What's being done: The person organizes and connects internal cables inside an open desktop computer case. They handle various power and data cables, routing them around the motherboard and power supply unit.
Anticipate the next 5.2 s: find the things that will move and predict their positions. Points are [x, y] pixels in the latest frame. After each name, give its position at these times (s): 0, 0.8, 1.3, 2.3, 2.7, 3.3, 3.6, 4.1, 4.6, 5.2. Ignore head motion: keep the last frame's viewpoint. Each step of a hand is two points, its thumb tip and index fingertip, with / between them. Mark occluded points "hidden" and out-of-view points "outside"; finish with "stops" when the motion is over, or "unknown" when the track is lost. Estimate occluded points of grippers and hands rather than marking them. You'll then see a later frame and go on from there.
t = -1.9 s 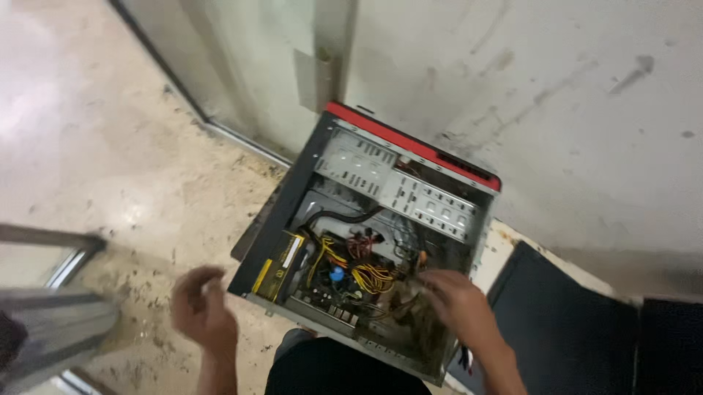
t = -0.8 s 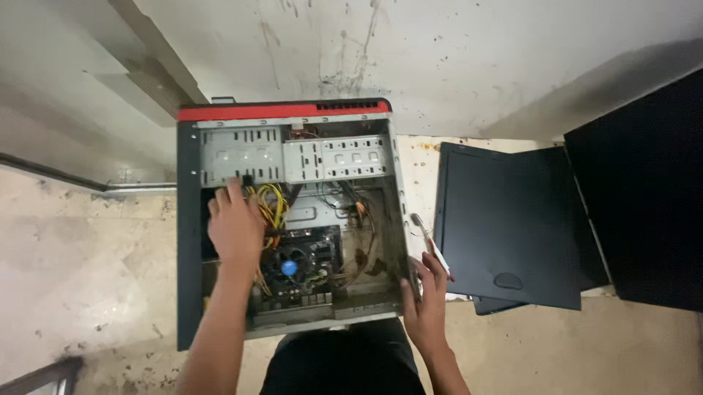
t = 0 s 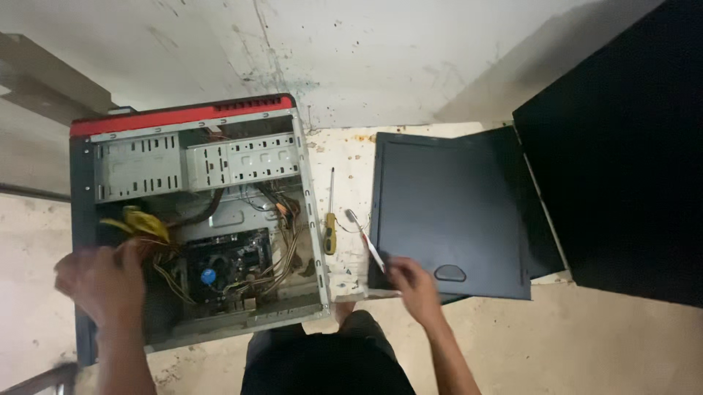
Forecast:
yellow, red and black power cable bundle: [143, 227] [132, 237] [112, 248] [134, 237] [146, 233] [205, 221] [222, 213] [221, 212] [210, 213] [216, 214]
thin multicolored front-panel wire bundle: [286, 241] [286, 241] [286, 241] [287, 233] [251, 255] [245, 249] [266, 242] [270, 241] [264, 240] [258, 237]
yellow-handled screwdriver: [331, 223] [350, 248] hidden hidden hidden hidden hidden hidden hidden hidden
left hand: [133, 243]/[115, 257] [111, 258]/[111, 274] [84, 261]/[90, 292] [107, 252]/[108, 274] [110, 253]/[103, 262] [232, 241]/[234, 246] [211, 233]/[219, 218] [217, 239]/[223, 232] [219, 230]/[235, 221] [228, 235]/[231, 218]
right hand: [394, 272]/[387, 263] [340, 257]/[360, 242] [336, 257]/[343, 259] [239, 225]/[244, 221] [223, 259]/[219, 256] [208, 297]/[205, 296] [257, 222]/[258, 209] [225, 231]/[245, 213] [242, 204]/[257, 210] [234, 199]/[240, 202]

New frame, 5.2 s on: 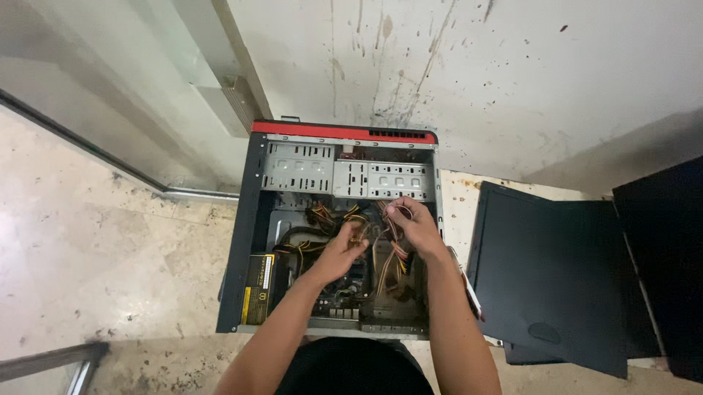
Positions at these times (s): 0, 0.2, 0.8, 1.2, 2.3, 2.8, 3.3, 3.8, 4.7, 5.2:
yellow, red and black power cable bundle: [351, 219] [351, 223] [353, 228] [353, 228] [334, 224] [337, 232] [267, 199] [263, 196] [267, 196] [269, 196]
black sleeved motherboard power cable: [301, 230] [301, 230] [301, 230] [301, 230] [348, 249] [368, 234] [328, 237] [315, 229] [350, 217] [354, 218]
left hand: [364, 239]/[362, 225] [365, 245]/[364, 233] [375, 248]/[381, 249] [400, 255]/[392, 264] [346, 238]/[349, 240] [335, 247]/[332, 219] [281, 219]/[238, 197] [274, 221]/[239, 203] stops
right hand: [387, 208]/[389, 212] [391, 201]/[392, 216] [396, 203]/[392, 210] [380, 235]/[388, 217] [360, 246]/[356, 250] [396, 221]/[387, 214] [357, 236]/[362, 231] [336, 237]/[332, 234] [316, 240]/[321, 241] [319, 250]/[325, 246]

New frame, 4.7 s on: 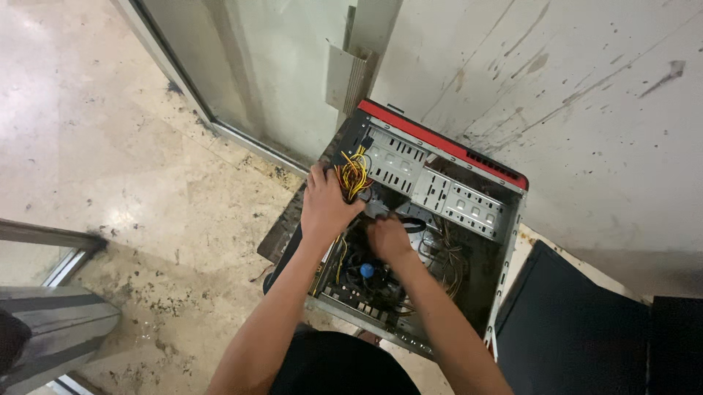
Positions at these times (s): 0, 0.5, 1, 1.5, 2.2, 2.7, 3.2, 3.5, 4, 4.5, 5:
yellow, red and black power cable bundle: [353, 176] [354, 176] [354, 176] [356, 176] [356, 174] [357, 174] [356, 175] [358, 174] [357, 173] [377, 176] [394, 189]
thin multicolored front-panel wire bundle: [451, 266] [451, 266] [451, 266] [451, 266] [451, 266] [451, 266] [451, 266] [451, 266] [451, 266] [439, 280] [438, 279]
left hand: [360, 202]/[330, 172] [359, 203]/[330, 173] [360, 204]/[330, 173] [362, 202]/[334, 173] [363, 202]/[332, 172] [363, 201]/[333, 173] [363, 198]/[333, 172] [365, 201]/[335, 172] [369, 203]/[334, 171] [373, 211]/[365, 185] [388, 225]/[387, 215]
right hand: [373, 234]/[374, 236] [366, 242]/[372, 241] [360, 234]/[366, 237] [360, 238]/[368, 241] [367, 235]/[374, 240] [372, 235]/[375, 238] [355, 238]/[361, 240] [358, 241]/[366, 243] [371, 237]/[378, 244] [456, 266]/[458, 239] [449, 267]/[436, 249]

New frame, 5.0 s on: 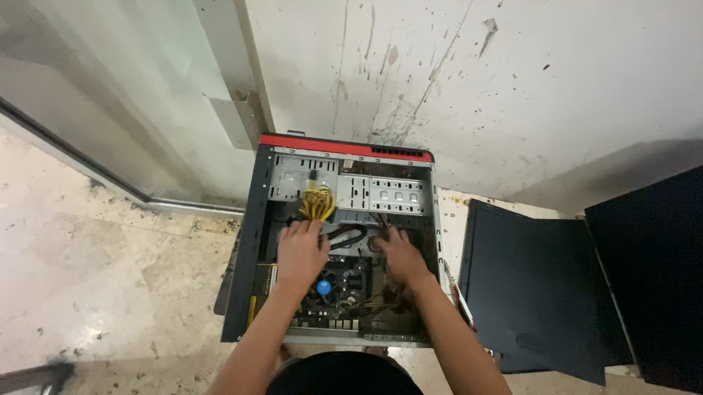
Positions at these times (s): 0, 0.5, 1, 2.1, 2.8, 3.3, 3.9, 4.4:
yellow, red and black power cable bundle: [317, 204] [336, 214] stops
thin multicolored front-panel wire bundle: [390, 269] [388, 270] [385, 254] [370, 260] [382, 257] [379, 257] [390, 255] [389, 256]
left hand: [323, 239]/[319, 230] [369, 266]/[370, 257] [362, 255]/[357, 222] [354, 237]/[360, 232] [366, 245]/[362, 228] [364, 233]/[356, 221] [365, 221]/[354, 223] [357, 270]/[364, 278]
right hand: [392, 255]/[378, 243] [387, 256]/[399, 225] [387, 267]/[383, 235] [384, 249]/[379, 235] [395, 242]/[393, 239] [384, 241]/[386, 247] [391, 259]/[394, 241] [395, 253]/[393, 234]

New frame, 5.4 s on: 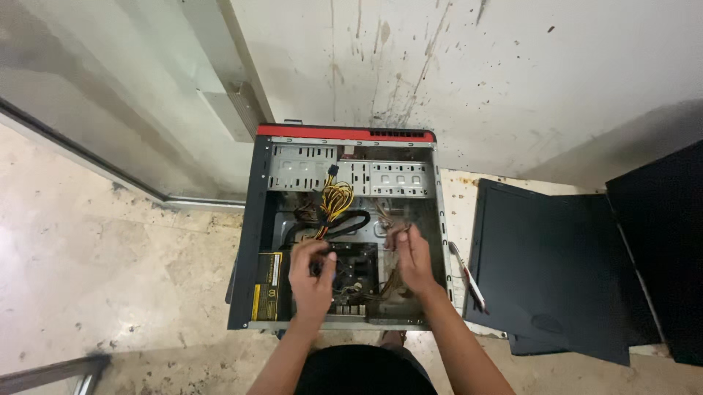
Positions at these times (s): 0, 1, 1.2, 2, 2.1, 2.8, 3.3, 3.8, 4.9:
thin multicolored front-panel wire bundle: [392, 250] [410, 246] [411, 244] [406, 239] [405, 237] [408, 241] [402, 239] [388, 250] [386, 253]
left hand: [333, 253]/[327, 245] [281, 293]/[281, 292] [279, 294]/[280, 292] [278, 298]/[280, 294] [277, 295]/[280, 294] [275, 295]/[276, 295] [311, 282]/[311, 274] [372, 263]/[371, 251] [373, 266]/[369, 261]
right hand: [405, 231]/[389, 237] [415, 236]/[424, 252] [417, 233]/[427, 252] [427, 242]/[424, 251] [422, 241]/[424, 253] [412, 240]/[415, 250] [404, 246]/[420, 255] [376, 257]/[381, 267] [377, 258]/[374, 264]

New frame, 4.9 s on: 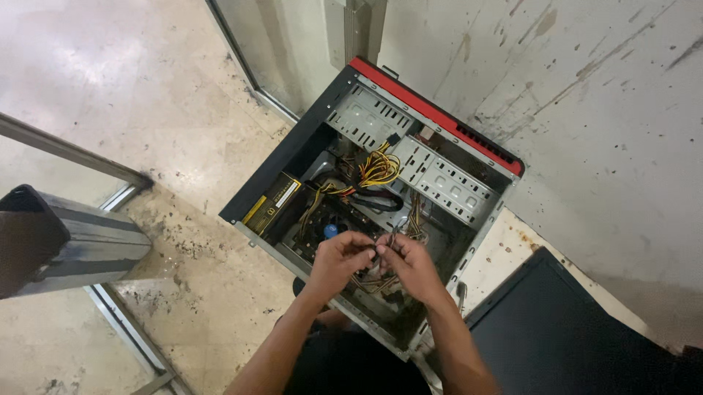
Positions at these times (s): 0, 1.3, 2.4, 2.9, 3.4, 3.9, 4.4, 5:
thin multicolored front-panel wire bundle: [391, 248] [385, 246] [385, 248] [392, 251] [383, 252] [377, 250] [397, 250] [401, 255]
left hand: [371, 251]/[371, 244] [359, 238]/[362, 237] [357, 235]/[351, 233] [362, 240]/[370, 244] [365, 244]/[364, 243] [374, 261]/[361, 249] [317, 249]/[316, 249] [319, 250]/[319, 247]
right hand: [379, 246]/[374, 250] [377, 245]/[367, 254] [387, 239]/[374, 236] [401, 234]/[396, 243] [372, 246]/[378, 242] [358, 254]/[365, 253] [381, 225]/[384, 227] [398, 234]/[403, 242]

